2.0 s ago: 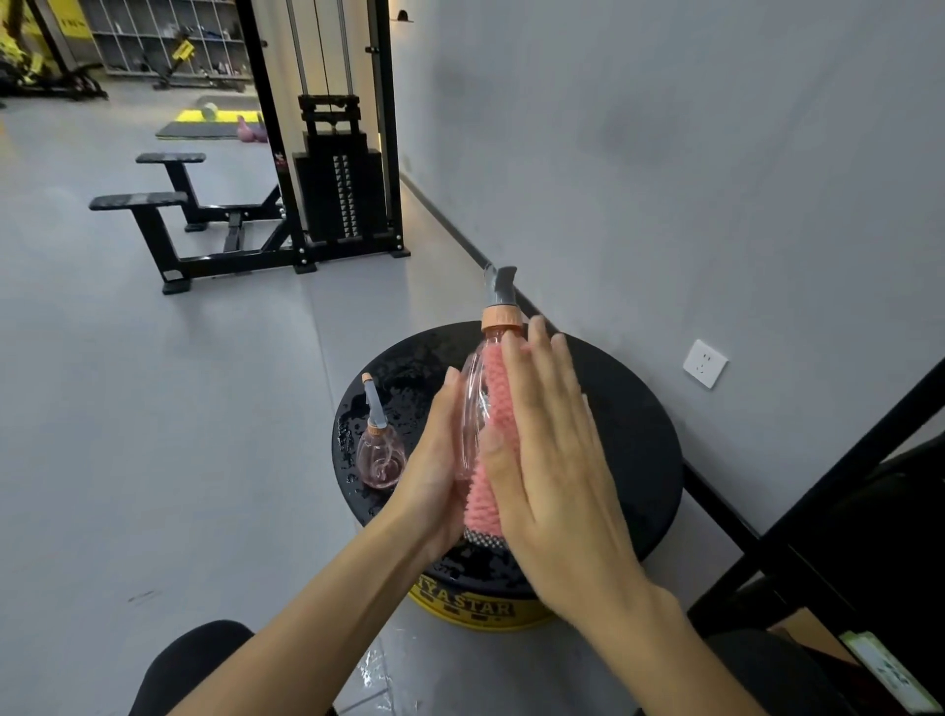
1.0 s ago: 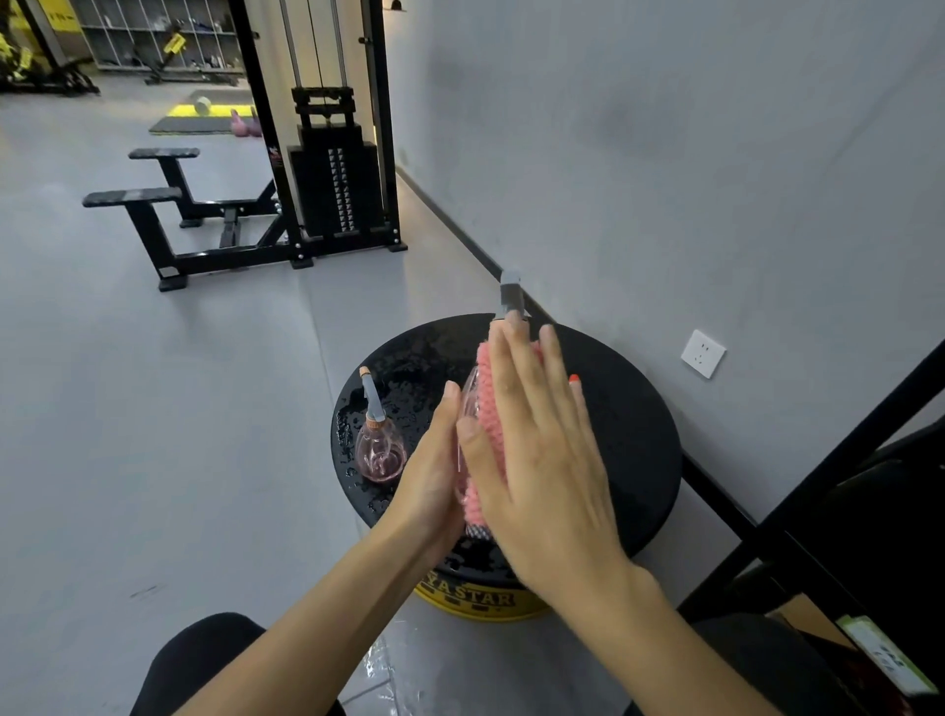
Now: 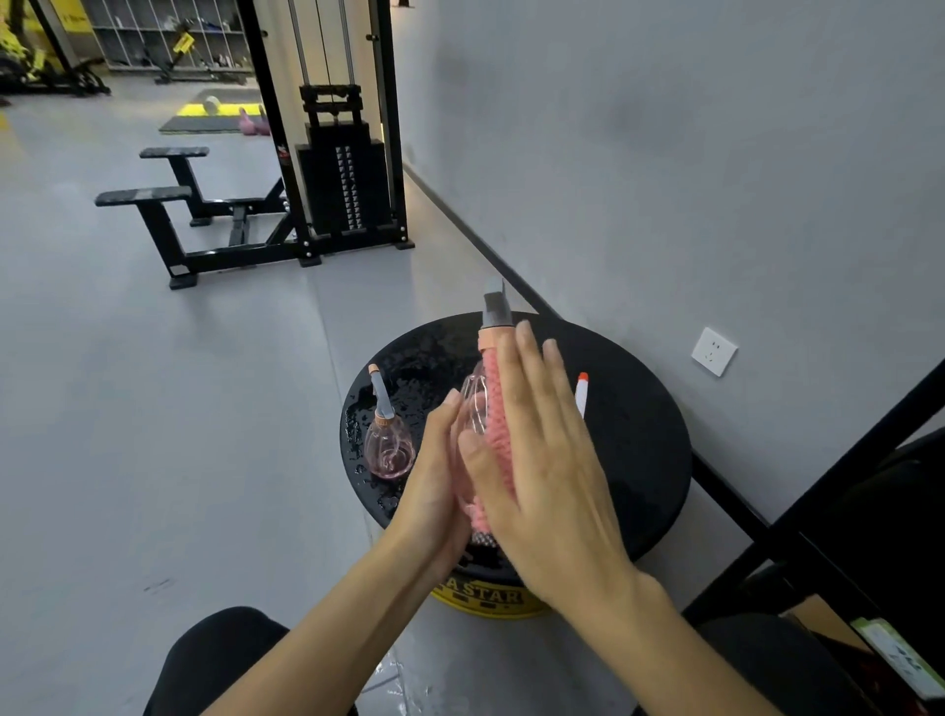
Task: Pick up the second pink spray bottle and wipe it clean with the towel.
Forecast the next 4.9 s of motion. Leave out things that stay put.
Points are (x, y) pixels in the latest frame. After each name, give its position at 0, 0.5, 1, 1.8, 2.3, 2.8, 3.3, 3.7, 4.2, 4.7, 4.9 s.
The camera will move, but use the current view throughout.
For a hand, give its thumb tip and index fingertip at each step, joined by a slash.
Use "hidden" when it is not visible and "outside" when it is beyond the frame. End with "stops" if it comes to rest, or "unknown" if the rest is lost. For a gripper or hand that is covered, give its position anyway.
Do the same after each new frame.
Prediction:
large pink trigger spray bottle: (481, 406) (492, 411) (496, 411) (503, 412) (504, 410) (503, 407) (507, 409) (504, 410) (507, 411) (507, 420) (510, 407)
fluffy pink towel: (499, 421) (509, 423) (516, 416) (515, 454) (521, 452) (517, 463) (521, 466) (515, 467) (528, 458) (527, 449) (509, 485)
left hand: (466, 394)/(524, 386) (480, 401)/(546, 402) (476, 396)/(536, 395) (486, 404)/(536, 401) (488, 401)/(543, 409) (483, 406)/(537, 413) (480, 410)/(535, 420) (483, 397)/(538, 399) (497, 407)/(540, 404) (500, 411)/(536, 414) (494, 409)/(527, 412)
right hand: (467, 426)/(508, 332) (482, 417)/(516, 328) (494, 402)/(527, 317) (487, 455)/(526, 365) (497, 454)/(535, 363) (495, 469)/(531, 372) (498, 471)/(538, 372) (503, 466)/(530, 373) (510, 456)/(539, 362) (510, 440)/(538, 351) (499, 492)/(521, 397)

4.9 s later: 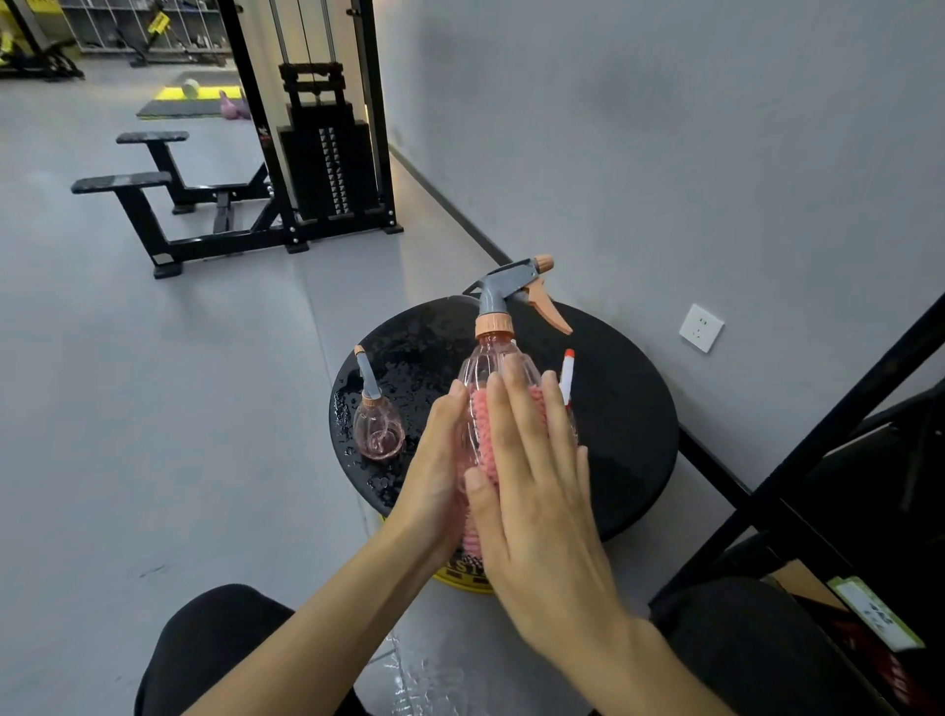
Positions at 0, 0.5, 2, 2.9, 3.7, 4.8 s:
large pink trigger spray bottle: (489, 378) (514, 437) (531, 434) (530, 449) stops
fluffy pink towel: (484, 450) (495, 310) (519, 311) (516, 323) (508, 329) (521, 335)
left hand: (472, 379)/(507, 383) (489, 382)/(520, 387) (546, 475)/(549, 425) (551, 495)/(545, 435) (556, 500)/(548, 435) (558, 524)/(554, 457)
right hand: (475, 458)/(496, 363) (491, 291)/(491, 233) (496, 315)/(512, 243) (499, 340)/(526, 258) (473, 338)/(499, 258) (525, 329)/(522, 272)

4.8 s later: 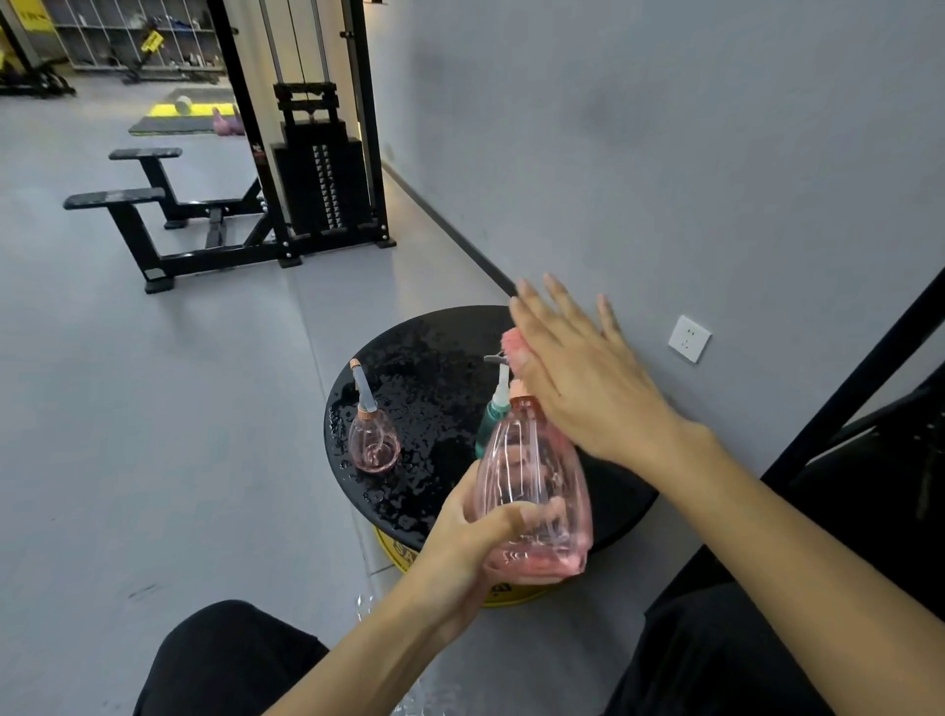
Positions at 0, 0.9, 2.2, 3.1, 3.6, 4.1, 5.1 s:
large pink trigger spray bottle: (529, 461) (504, 434) (481, 403) (474, 410) (461, 410) stops
fluffy pink towel: (515, 348) (516, 355) (507, 442) (498, 449) (473, 435) (472, 455) (470, 459)
left hand: (554, 530)/(549, 466) (516, 485)/(521, 428) (490, 456)/(505, 422) (450, 405)/(507, 403) (454, 406)/(502, 401) (460, 410)/(516, 411) (442, 411)/(510, 407)
right hand: (519, 342)/(515, 287) (510, 376)/(483, 333) (505, 438)/(496, 364) (484, 454)/(498, 370) (466, 447)/(473, 361) (455, 472)/(470, 379) (460, 484)/(466, 392)

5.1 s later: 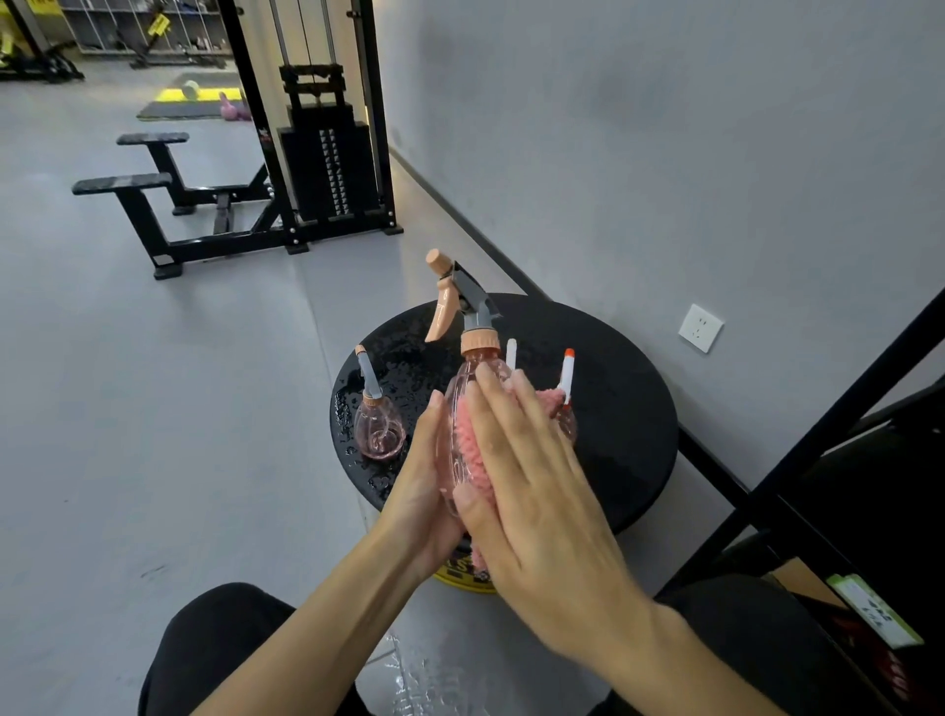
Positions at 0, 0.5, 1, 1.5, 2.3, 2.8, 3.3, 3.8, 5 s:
large pink trigger spray bottle: (468, 396) (471, 387) (470, 398) (468, 411) (531, 461) (534, 504) (538, 510) (530, 503) (538, 485)
fluffy pink towel: (474, 446) (465, 451) (469, 436) (474, 425) (512, 270) (480, 340) (476, 349) (468, 365) (500, 334)
left hand: (446, 397)/(516, 394) (441, 390)/(521, 398) (440, 402)/(498, 398) (443, 394)/(499, 395) (492, 426)/(562, 459) (489, 429)/(539, 422) (496, 440)/(548, 440) (484, 442)/(545, 455) (498, 459)/(562, 476)
right hand: (463, 472)/(471, 378) (451, 484)/(455, 384) (457, 463)/(470, 363) (474, 455)/(479, 371) (522, 281)/(529, 223) (460, 374)/(466, 287) (471, 373)/(482, 285) (477, 374)/(474, 295) (516, 335)/(493, 309)

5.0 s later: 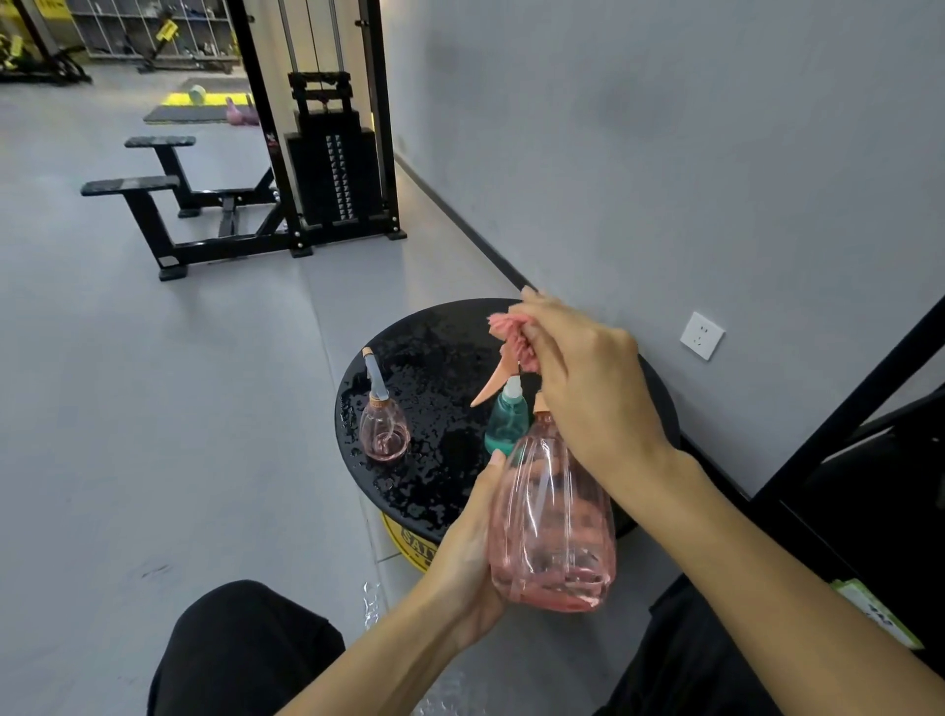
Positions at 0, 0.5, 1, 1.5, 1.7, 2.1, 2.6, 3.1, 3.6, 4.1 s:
large pink trigger spray bottle: (548, 484) (549, 493) (544, 495) (547, 492) (543, 512) (542, 520) (553, 493) (534, 496) (540, 511) (554, 508)
fluffy pink towel: (512, 337) (508, 330) (486, 355) (501, 362) (494, 360) (483, 355) (500, 356) (503, 365) (512, 374) (501, 366)
left hand: (509, 459)/(570, 477) (508, 459)/(572, 478) (499, 445)/(567, 463) (501, 451)/(564, 465) (503, 447)/(567, 464) (506, 442)/(562, 450) (505, 448)/(573, 457) (555, 516)/(573, 473) (571, 528)/(574, 471) (567, 532)/(575, 464)
right hand: (528, 338)/(505, 312) (494, 327)/(510, 290) (485, 362)/(474, 296) (501, 362)/(510, 286) (496, 397)/(498, 314) (464, 400)/(476, 315) (485, 365)/(504, 291) (490, 410)/(508, 324) (490, 426)/(515, 326) (477, 395)/(497, 305)

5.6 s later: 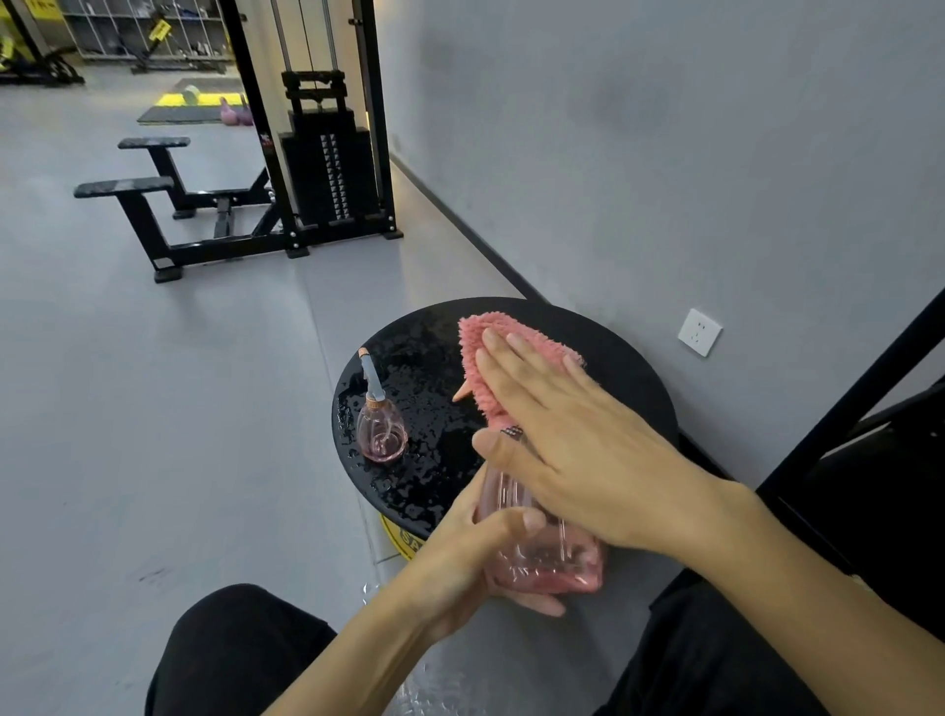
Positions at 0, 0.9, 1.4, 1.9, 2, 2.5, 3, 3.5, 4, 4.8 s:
large pink trigger spray bottle: (534, 520) (523, 475) (539, 485) (538, 501) (520, 480) (496, 452) (504, 460) (494, 437) (484, 422) (496, 438)
fluffy pink towel: (495, 359) (496, 363) (519, 368) (515, 378) (512, 371) (506, 384) (503, 401) (513, 428) (511, 457) (513, 425)
left hand: (554, 530)/(557, 456) (538, 509)/(535, 432) (557, 533)/(553, 450) (554, 527)/(551, 451) (547, 527)/(545, 454) (517, 504)/(512, 431) (526, 496)/(530, 435) (521, 489)/(528, 428) (505, 449)/(514, 421) (518, 449)/(541, 451)
right hand: (479, 432)/(478, 338) (483, 385)/(498, 315) (497, 386)/(523, 317) (466, 424)/(519, 321) (464, 451)/(517, 333) (516, 430)/(498, 362) (511, 418)/(494, 358) (517, 454)/(515, 375) (514, 484)/(514, 394) (509, 460)/(521, 372)

